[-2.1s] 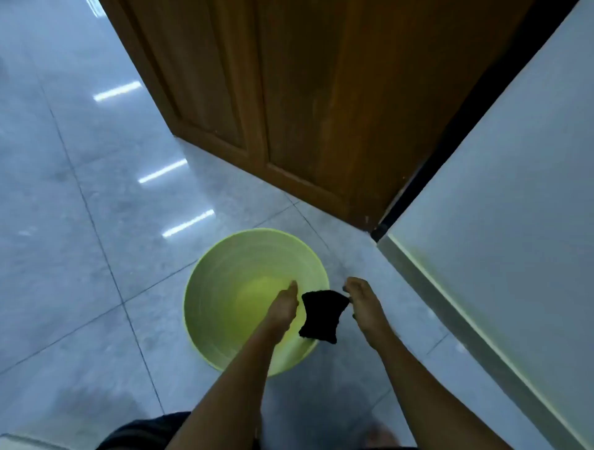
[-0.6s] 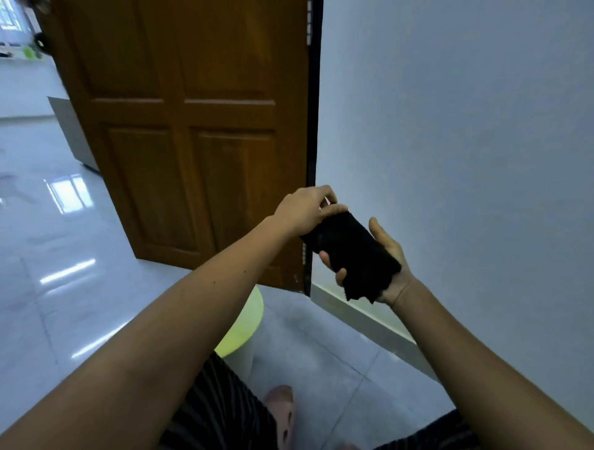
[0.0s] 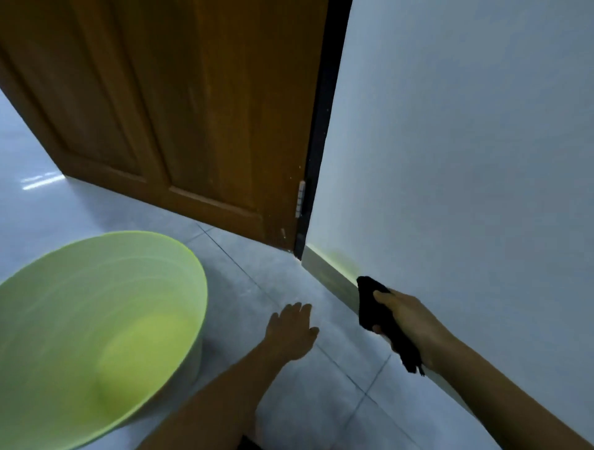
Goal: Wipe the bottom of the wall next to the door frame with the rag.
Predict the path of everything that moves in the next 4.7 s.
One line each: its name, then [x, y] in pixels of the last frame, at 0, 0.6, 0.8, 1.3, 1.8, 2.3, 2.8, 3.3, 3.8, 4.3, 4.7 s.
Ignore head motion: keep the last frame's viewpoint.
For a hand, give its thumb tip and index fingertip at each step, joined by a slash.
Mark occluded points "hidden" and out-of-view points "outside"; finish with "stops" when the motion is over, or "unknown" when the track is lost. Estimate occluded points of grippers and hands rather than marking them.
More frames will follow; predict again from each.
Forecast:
black rag: [385, 321] [333, 270] [356, 292] [340, 281] [326, 265] [354, 280] [392, 320] [402, 336] [402, 334] [423, 348] [460, 369]
left hand: [316, 323]/[306, 299] [305, 321]/[293, 295] [305, 322]/[293, 296] [308, 324]/[295, 297] [309, 325]/[296, 299] [309, 326]/[296, 298] [336, 353]/[329, 322] [340, 357]/[332, 322] [343, 354]/[333, 323] [378, 391]/[372, 351] [380, 392]/[372, 350]
right hand: [376, 292]/[368, 288] [325, 285]/[308, 270] [355, 305]/[338, 297] [339, 298]/[327, 286] [320, 282]/[309, 269] [345, 298]/[332, 283] [388, 336]/[371, 322] [390, 350]/[376, 331] [391, 351]/[377, 334] [413, 365]/[400, 345] [449, 388]/[433, 367]

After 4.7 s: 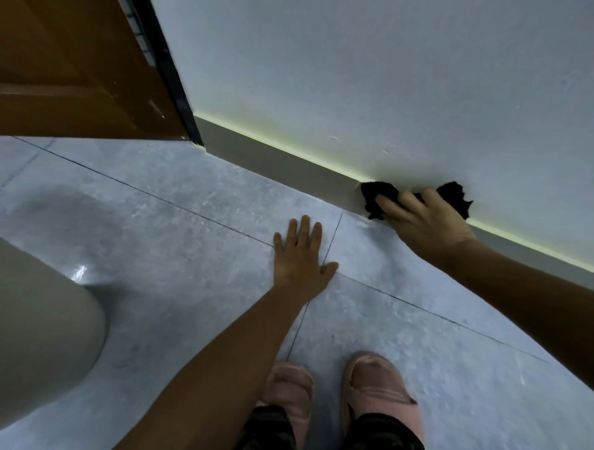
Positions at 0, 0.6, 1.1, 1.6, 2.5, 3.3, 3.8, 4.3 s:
black rag: [416, 199] [449, 205] [456, 231] [441, 225] [536, 251] [541, 255] [576, 276] [562, 279]
left hand: [335, 258]/[316, 219] [352, 262]/[344, 221] [365, 273]/[351, 231] [367, 273]/[353, 231] [412, 296]/[405, 253] [446, 307]/[442, 271] [448, 305]/[442, 269] [465, 311]/[459, 273]
right hand: [407, 225]/[386, 210] [457, 231]/[430, 217] [462, 251]/[442, 236] [443, 247]/[424, 233] [540, 264]/[515, 255] [542, 266]/[513, 250] [583, 291]/[557, 286] [551, 297]/[523, 287]

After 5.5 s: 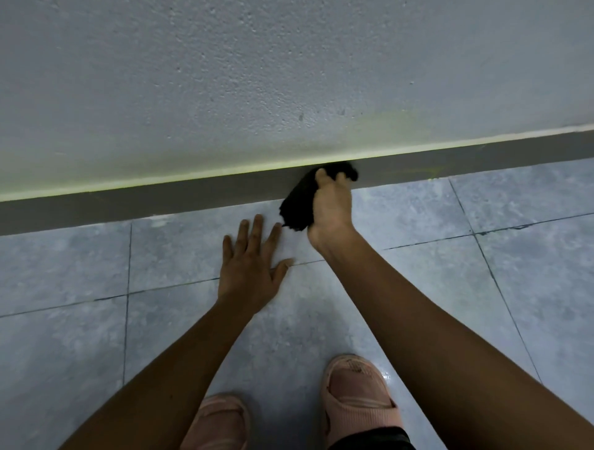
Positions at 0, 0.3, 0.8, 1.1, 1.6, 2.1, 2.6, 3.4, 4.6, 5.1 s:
black rag: [311, 193] [315, 199] [321, 199] [366, 190] [394, 184] [420, 177] [439, 172] [450, 176] [440, 194] [418, 195]
left hand: [289, 258]/[274, 220] [290, 259]/[276, 220] [291, 255]/[275, 218] [314, 262]/[303, 224] [338, 260]/[331, 222] [360, 248]/[360, 215] [374, 245]/[376, 212] [375, 245]/[376, 212] [311, 249]/[296, 211] [293, 255]/[272, 217]
right hand: [318, 175]/[331, 170] [319, 180]/[328, 182] [325, 180]/[329, 179] [370, 175]/[390, 173] [400, 171]/[415, 168] [425, 165]/[445, 161] [443, 163]/[470, 156] [452, 167]/[465, 153] [420, 187]/[461, 179] [402, 193]/[439, 176]

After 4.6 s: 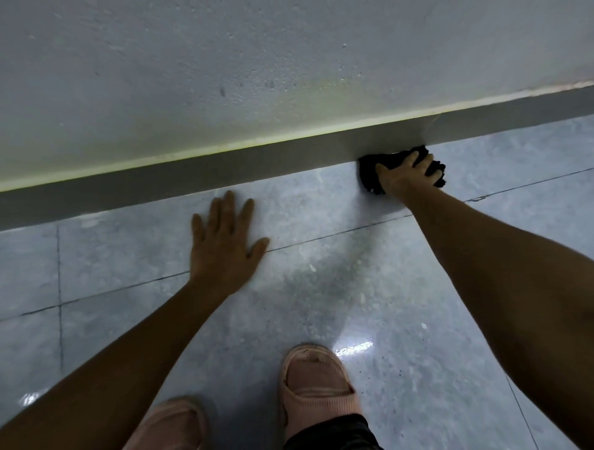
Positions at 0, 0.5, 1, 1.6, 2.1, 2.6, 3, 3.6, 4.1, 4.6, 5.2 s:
black rag: [399, 170] [377, 172] [322, 194] [350, 179] [348, 182] [230, 226] [305, 196] [229, 229] [98, 253] [42, 244] [60, 235]
left hand: [265, 238]/[247, 198] [245, 246]/[221, 206] [234, 252]/[210, 210] [229, 254]/[208, 210] [173, 262]/[141, 221] [168, 259]/[137, 223] [112, 282]/[72, 243] [80, 299]/[55, 256] [14, 322]/outside outside outside
right hand: [378, 164]/[419, 152] [360, 170]/[397, 151] [310, 195]/[336, 164] [333, 175]/[372, 157] [336, 182]/[369, 159] [221, 228]/[238, 186] [292, 197]/[322, 171] [202, 238]/[233, 192] [90, 274]/[74, 233] [66, 265]/[7, 256] [102, 243]/[38, 242]

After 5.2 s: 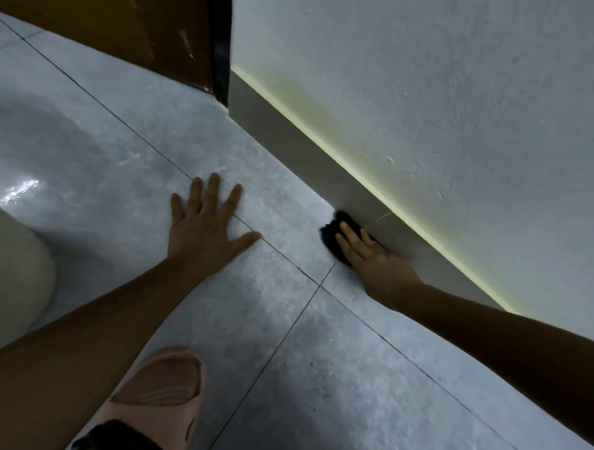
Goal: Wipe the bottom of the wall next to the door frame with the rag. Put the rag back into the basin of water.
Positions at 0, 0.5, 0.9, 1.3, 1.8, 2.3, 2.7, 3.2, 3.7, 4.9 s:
black rag: [353, 243] [353, 244] [313, 206] [263, 165] [262, 167] [251, 192] [318, 221] [425, 319] [504, 386] hidden
left hand: [259, 230]/[236, 178] [253, 223]/[215, 164] [250, 219]/[213, 162] [226, 212]/[179, 151] [220, 218]/[171, 152] [220, 222]/[170, 153] [266, 217]/[238, 175] [358, 288]/[353, 239] [369, 297]/[362, 247] unknown
right hand: [368, 274]/[338, 233] [342, 264]/[341, 236] [296, 225]/[295, 200] [250, 183]/[244, 156] [247, 184]/[245, 157] [240, 215]/[225, 186] [326, 241]/[305, 206] [402, 324]/[407, 297] [490, 401]/[504, 367] unknown

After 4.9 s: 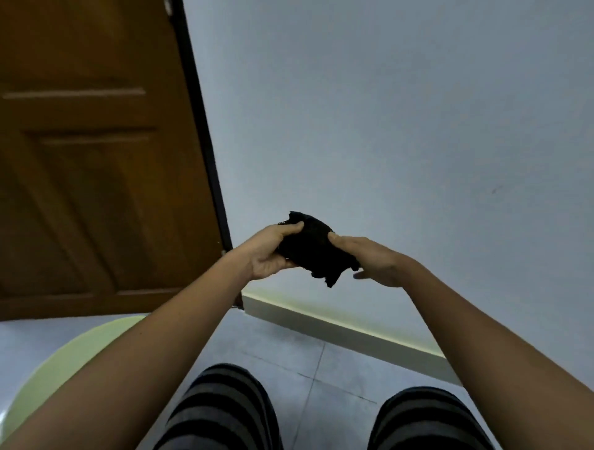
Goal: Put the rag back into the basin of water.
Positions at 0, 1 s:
black rag: [316, 248] [170, 347]
left hand: [304, 226]/[313, 233] [141, 320]/[138, 342]
right hand: [328, 234]/[321, 248] [190, 315]/[193, 321]

